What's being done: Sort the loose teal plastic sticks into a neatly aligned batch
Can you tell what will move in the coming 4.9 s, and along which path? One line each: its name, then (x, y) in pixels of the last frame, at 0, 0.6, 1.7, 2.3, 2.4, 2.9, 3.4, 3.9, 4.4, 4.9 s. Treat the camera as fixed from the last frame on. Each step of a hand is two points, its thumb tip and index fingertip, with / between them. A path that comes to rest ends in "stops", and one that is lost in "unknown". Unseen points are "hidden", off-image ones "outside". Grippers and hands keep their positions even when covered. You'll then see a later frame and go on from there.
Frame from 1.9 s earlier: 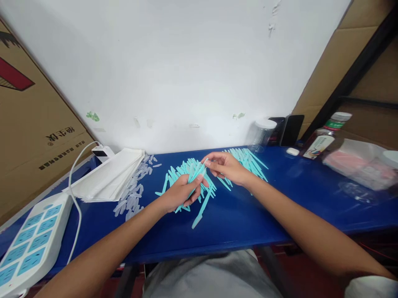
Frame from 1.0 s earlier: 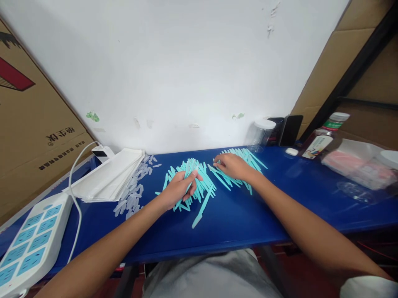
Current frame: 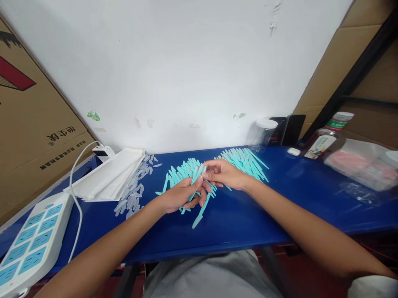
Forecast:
small bunch of teal sticks: (197, 177) (199, 178) (200, 177) (226, 167) (226, 168) hidden hidden hidden hidden hidden
pile of capped teal sticks: (244, 164) (244, 164) (244, 164) (244, 164) (244, 164) (244, 164) (244, 164) (244, 164) (244, 164) (239, 174)
left hand: (204, 176)/(209, 193) (210, 182)/(200, 198) (199, 169)/(201, 192) (191, 162)/(196, 170) (196, 168)/(200, 175) (201, 181)/(199, 186) (197, 184)/(200, 184) (172, 162)/(170, 163) (163, 165)/(158, 168) (167, 164)/(162, 168)
right hand: (203, 177)/(201, 178) (198, 176)/(208, 180) (200, 172)/(198, 174) (219, 165)/(233, 164) (218, 166)/(231, 165) (220, 164)/(224, 160) (218, 171)/(217, 167) (207, 213)/(205, 205) (216, 171)/(225, 173) (227, 161)/(235, 163)

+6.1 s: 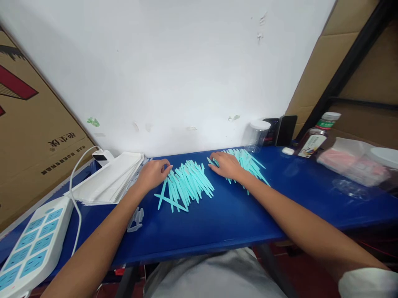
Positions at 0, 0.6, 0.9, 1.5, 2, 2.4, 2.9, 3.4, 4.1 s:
pile of capped teal sticks: (244, 166) (249, 166) (252, 166) (248, 166) stops
large bundle of teal sticks: hidden hidden hidden hidden (200, 180) (199, 178) (196, 170) (188, 170) (190, 174)
left hand: (172, 166)/(169, 169) (172, 166)/(170, 169) (172, 166)/(170, 169) (165, 164)/(161, 167) (152, 164)/(146, 166) (155, 164)/(148, 166) (165, 159)/(161, 163) (198, 175)/(204, 175) (204, 182)/(209, 179)
right hand: (212, 163)/(212, 159) (218, 158)/(218, 159) (219, 159)/(220, 159) (212, 160)/(218, 162) (196, 182)/(203, 177) (197, 182)/(203, 178) (198, 177)/(205, 180) (190, 186)/(197, 194) (189, 194)/(199, 202)

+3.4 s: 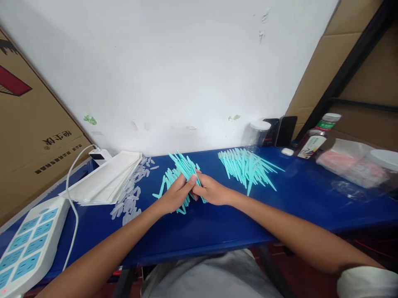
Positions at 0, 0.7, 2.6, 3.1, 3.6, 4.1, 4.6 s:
large bundle of teal sticks: (187, 171) (188, 175) (215, 158) (211, 158) (207, 158) (202, 166) (202, 166)
left hand: (197, 176)/(203, 175) (203, 183)/(208, 180) unknown
right hand: (188, 187)/(196, 195) (188, 195)/(197, 203) (203, 156)/(208, 166) (201, 158)/(209, 166) (202, 158)/(208, 166) (198, 172)/(201, 177) (197, 171)/(202, 181)

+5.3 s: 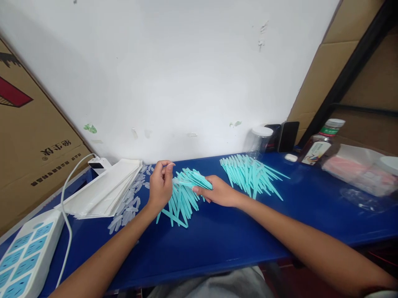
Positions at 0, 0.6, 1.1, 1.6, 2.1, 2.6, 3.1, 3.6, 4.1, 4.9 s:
large bundle of teal sticks: (200, 181) (200, 182) (201, 178) (206, 172) stops
clear plastic cap: (172, 165) (171, 165) (183, 174) (186, 171) (185, 171) (184, 174) (186, 177) (182, 174) (183, 176) (189, 181)
left hand: (172, 166)/(173, 167) (170, 166)/(172, 167) (183, 172)/(180, 176) (181, 170)/(181, 171) (179, 172)/(181, 171) (181, 172)/(180, 176) (182, 175)/(180, 180) (179, 173)/(175, 178) (180, 175)/(177, 179) (185, 180)/(183, 184)
right hand: (194, 188)/(201, 196) (194, 192)/(204, 195) (194, 187)/(202, 193) (199, 179)/(208, 186) (199, 179)/(207, 185) (199, 181)/(206, 184) (199, 181)/(206, 185) (199, 180)/(207, 184) (199, 182)/(206, 185) (199, 184)/(206, 186)

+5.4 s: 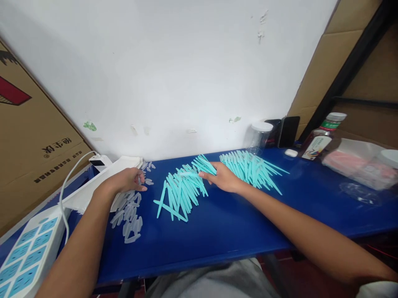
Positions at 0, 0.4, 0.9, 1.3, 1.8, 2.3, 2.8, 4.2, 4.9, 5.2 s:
large bundle of teal sticks: (206, 167) (205, 168) (205, 169) (204, 171) (203, 172) (200, 174) stops
clear plastic cap: (183, 174) (182, 176) (182, 177) (181, 183) (179, 190) (179, 198) (179, 206) (179, 201) (180, 202) (180, 204)
clear plastic cap: (149, 181) (152, 182) (158, 178) (160, 181) (177, 171) (184, 176) (189, 182) (183, 170) stops
left hand: (150, 186)/(146, 183) (154, 185)/(149, 184) (162, 178)/(156, 180) (163, 180)/(159, 181) (175, 173)/(176, 172) (182, 178)/(182, 175) (187, 183)/(186, 181) (182, 172)/(182, 168) (180, 169)/(179, 171) (182, 170)/(180, 173)
right hand: (199, 176)/(206, 178) (199, 176)/(207, 180) (198, 177)/(208, 182) (199, 178)/(208, 185) (199, 181)/(204, 185) (198, 182)/(202, 190) (198, 188)/(201, 195) (199, 184)/(201, 191) (199, 183)/(201, 191) (199, 187)/(201, 193)

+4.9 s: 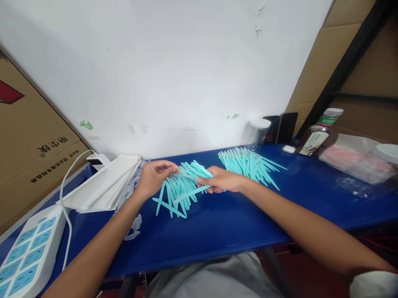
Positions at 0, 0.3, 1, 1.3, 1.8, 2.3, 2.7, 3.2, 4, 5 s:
clear plastic cap: hidden hidden hidden hidden hidden hidden (137, 198) (155, 190) (181, 169) (188, 167)
left hand: (178, 167)/(178, 169) (180, 168)/(179, 170) (185, 169)/(182, 170) (181, 166)/(183, 172) (178, 166)/(183, 174) (154, 188)/(152, 185) (135, 201)/(136, 193) (156, 191)/(152, 195) (180, 170)/(179, 171) (184, 172)/(191, 165)
right hand: (198, 180)/(200, 188) (198, 184)/(200, 190) (197, 185)/(199, 190) (197, 181)/(199, 187) (197, 181)/(199, 187) (197, 182)/(204, 181) (197, 184)/(205, 184) (197, 182)/(205, 184) (196, 191)/(204, 191) (196, 187)/(202, 186)

